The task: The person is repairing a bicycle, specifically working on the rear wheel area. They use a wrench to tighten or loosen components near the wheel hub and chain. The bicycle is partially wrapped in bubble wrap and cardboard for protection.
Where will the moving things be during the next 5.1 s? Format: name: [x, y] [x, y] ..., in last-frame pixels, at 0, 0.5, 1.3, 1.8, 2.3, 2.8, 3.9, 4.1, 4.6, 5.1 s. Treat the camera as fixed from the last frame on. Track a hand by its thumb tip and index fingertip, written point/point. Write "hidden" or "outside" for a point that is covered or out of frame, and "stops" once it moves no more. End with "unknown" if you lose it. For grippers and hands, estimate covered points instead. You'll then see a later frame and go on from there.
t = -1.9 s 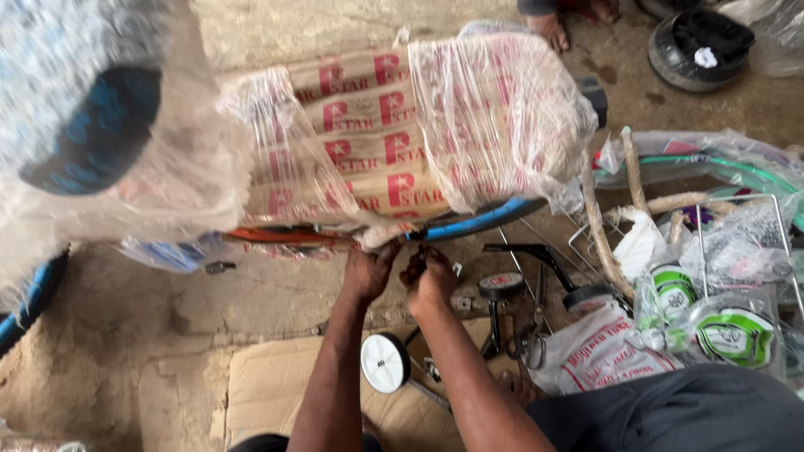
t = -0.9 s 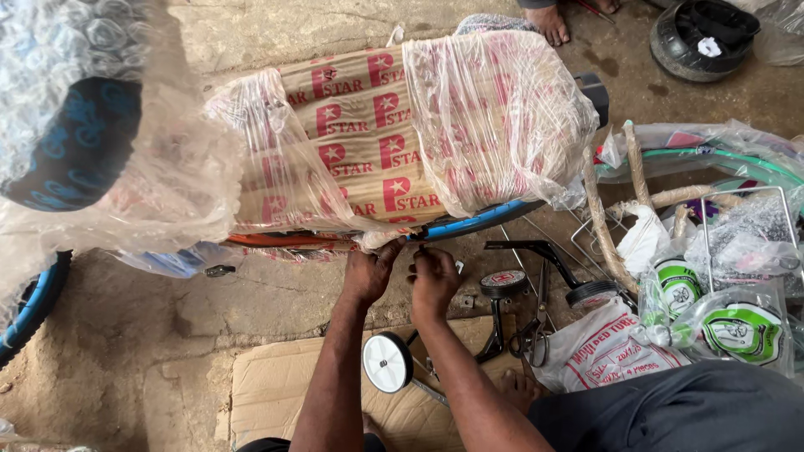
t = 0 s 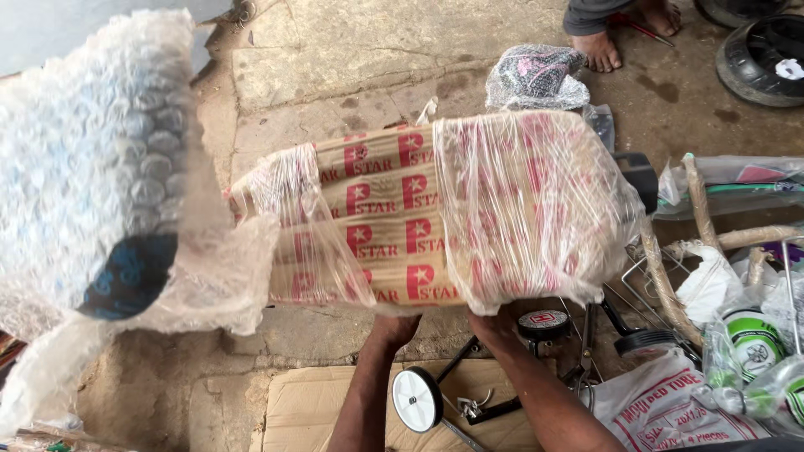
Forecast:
wrapped orange bicycle with blue rims: [333, 264] [350, 232] [369, 227] [360, 228] [365, 227] [366, 232] [359, 231] [361, 232] [365, 229] [358, 226]
left hand: [424, 297]/[424, 291] [435, 278]/[431, 271] [439, 276]/[434, 271] [439, 277]/[433, 271] [440, 276]/[433, 273] [439, 277]/[435, 274] [439, 279]/[433, 272] [439, 280]/[434, 275] [438, 284]/[441, 274] [437, 279]/[435, 270]
right hand: [470, 291]/[478, 281] [456, 299]/[465, 288] [464, 290]/[456, 290] [455, 289]/[464, 289] [466, 288]/[462, 288] [464, 289]/[467, 284] [455, 287]/[466, 281] [460, 287]/[462, 284] [482, 282]/[449, 286] [490, 293]/[468, 283]

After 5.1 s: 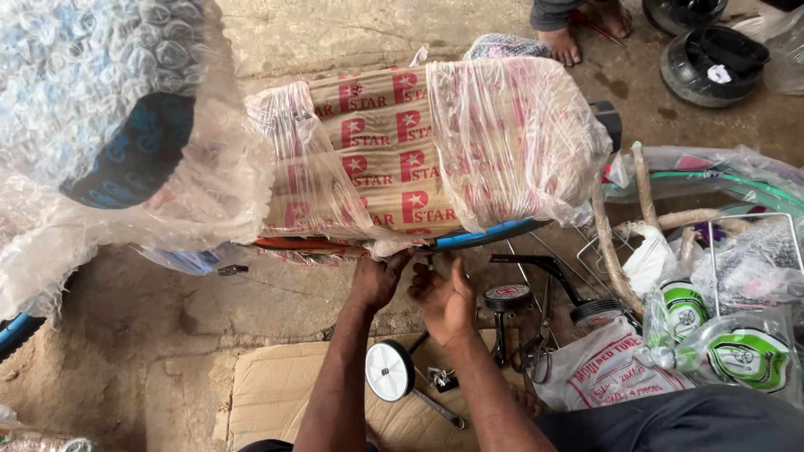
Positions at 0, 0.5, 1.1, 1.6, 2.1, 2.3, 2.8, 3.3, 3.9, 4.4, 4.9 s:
right hand: [459, 266]/[438, 257] [463, 268]/[436, 267] [451, 258]/[424, 262] [456, 258]/[427, 261] [455, 251]/[428, 248] [457, 256]/[431, 256] [436, 251]/[426, 254] [436, 253]/[434, 247] [449, 248]/[420, 251] [456, 260]/[438, 260] [436, 256]/[427, 258]

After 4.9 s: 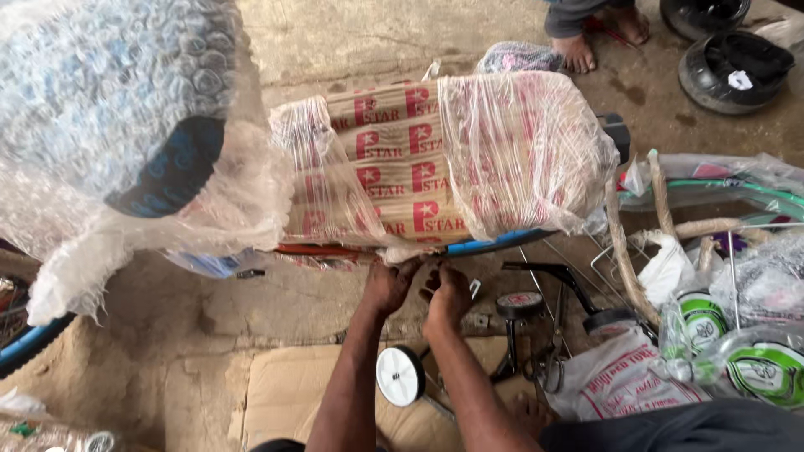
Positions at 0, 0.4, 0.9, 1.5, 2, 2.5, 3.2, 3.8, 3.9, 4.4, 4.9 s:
wrapped orange bicycle with blue rims: [344, 206] [349, 208] [346, 207] [353, 200] [352, 206] [348, 198] [345, 189] [353, 184] [355, 181] [360, 184] [356, 190]
metal ring wrench: [440, 407] [440, 407] [440, 407] [440, 407] [440, 407] [440, 407] [452, 342] [462, 292] [464, 290] [461, 314] [503, 283]
left hand: [418, 260]/[419, 255] [421, 261]/[419, 253] [421, 260]/[418, 256] [423, 258]/[417, 251] [423, 258]/[418, 252] [421, 258]/[415, 249] [431, 263]/[418, 247] [415, 258]/[380, 272] [415, 259]/[382, 265] [410, 262]/[390, 256] [399, 260]/[382, 254]
right hand: [448, 264]/[439, 266] [448, 267]/[437, 271] [449, 269]/[434, 267] [448, 266]/[433, 269] [453, 262]/[439, 265] [446, 256]/[432, 263] [420, 409]/[435, 410] [461, 293]/[468, 286] [465, 290]/[470, 282] [449, 303]/[448, 302] [520, 261]/[503, 248]

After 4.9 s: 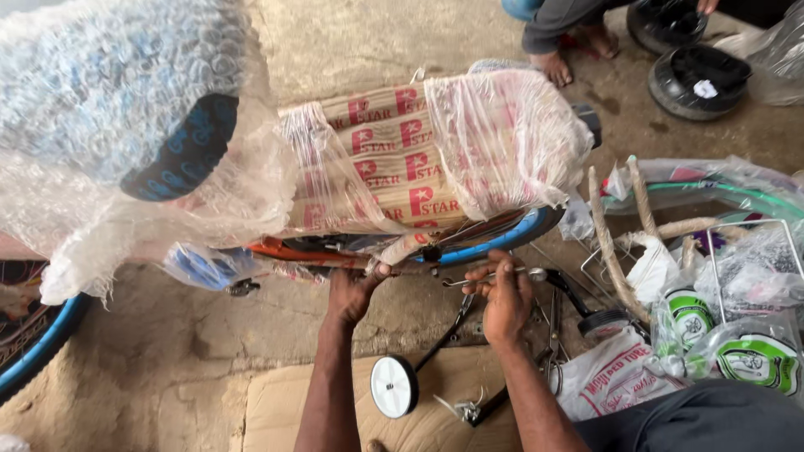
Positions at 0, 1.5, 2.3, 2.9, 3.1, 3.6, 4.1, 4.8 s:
wrapped orange bicycle with blue rims: [345, 203] [348, 198] [342, 186] [331, 197] [335, 200] stops
metal ring wrench: [492, 277] hidden [427, 289] [379, 288] [422, 271] [378, 288] stops
left hand: [390, 269]/[373, 266] [382, 266]/[365, 288] [376, 261]/[371, 257] [372, 253]/[370, 256] [372, 255]/[374, 261] [373, 257]/[375, 261] [373, 257]/[377, 268] [377, 257]/[376, 249]
right hand: [508, 263]/[491, 252] [469, 279]/[457, 287] [415, 302]/[399, 275] [383, 293]/[385, 290] [430, 288]/[433, 278] [403, 302]/[406, 296] stops

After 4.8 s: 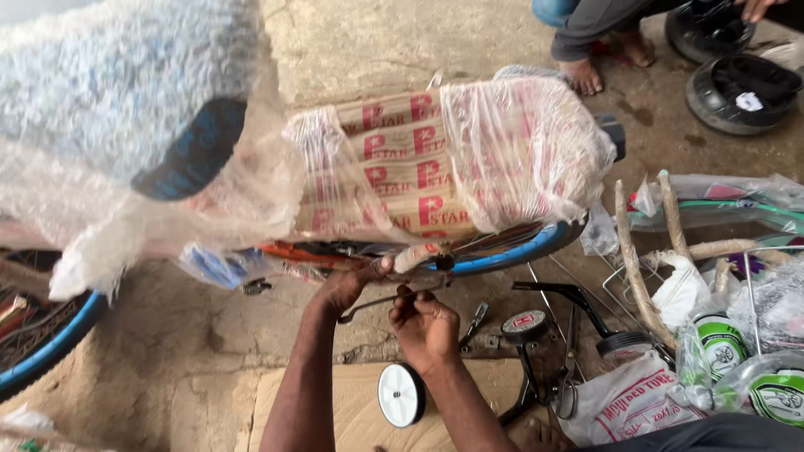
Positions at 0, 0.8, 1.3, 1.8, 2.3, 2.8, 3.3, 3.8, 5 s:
wrapped orange bicycle with blue rims: [353, 206] [345, 211] [335, 196] [347, 196] [359, 197] [364, 203] [343, 184] [336, 207] [341, 212]
metal ring wrench: [389, 299] [464, 297] [397, 302] [390, 304] [433, 298] [450, 294] [446, 281] [498, 303] [506, 309]
left hand: [390, 263]/[390, 255] [422, 286]/[393, 257] [395, 286]/[387, 272] [393, 283]/[388, 276] [399, 291]/[378, 293] [394, 296]/[376, 278] [352, 302]/[341, 279] [321, 284]/[300, 270] [450, 313]/[434, 284]
right hand: [419, 306]/[420, 301] [466, 296]/[476, 279] [394, 308]/[391, 308] [404, 310]/[400, 300] [390, 325]/[396, 294] [446, 318]/[448, 303] [461, 289]/[475, 289] [468, 301]/[474, 296] [464, 304]/[471, 298]

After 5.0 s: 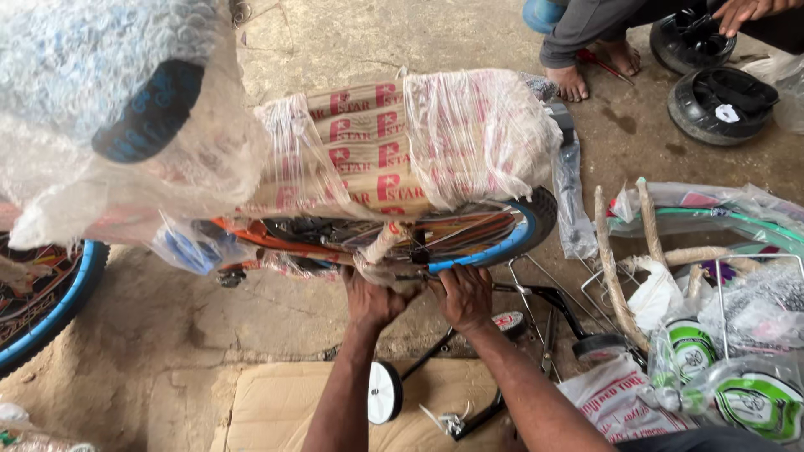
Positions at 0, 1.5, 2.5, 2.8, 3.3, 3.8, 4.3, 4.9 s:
wrapped orange bicycle with blue rims: [319, 188] [330, 187] [315, 186] [318, 194] [317, 196] [322, 188] [323, 185] [332, 201]
metal ring wrench: [475, 284] [486, 260] [477, 270] [476, 270] [477, 273] [480, 273] [474, 258] [474, 258]
left hand: [422, 288]/[407, 260] [421, 272]/[404, 245] [367, 209]/[376, 201] [357, 209]/[374, 206] [356, 215]/[368, 214] [370, 208]/[380, 200] [413, 235]/[399, 205] [428, 227]/[431, 224]
right hand: [435, 279]/[442, 274] [445, 269]/[447, 257] [443, 271]/[445, 265] [446, 274]/[444, 265] [449, 275]/[446, 268] [443, 270]/[447, 268] [449, 212]/[463, 175] unknown

